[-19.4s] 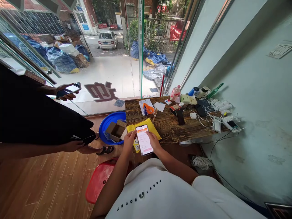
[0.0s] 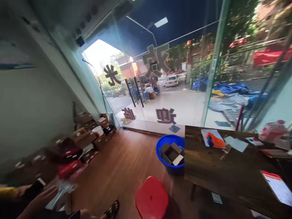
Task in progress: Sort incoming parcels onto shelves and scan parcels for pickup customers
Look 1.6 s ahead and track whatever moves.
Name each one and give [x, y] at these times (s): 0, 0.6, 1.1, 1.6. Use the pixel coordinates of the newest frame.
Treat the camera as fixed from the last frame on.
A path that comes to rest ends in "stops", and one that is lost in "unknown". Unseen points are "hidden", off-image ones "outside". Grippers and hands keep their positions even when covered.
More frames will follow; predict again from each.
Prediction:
smartphone with lit screen: hidden hidden [233, 153] [217, 152]

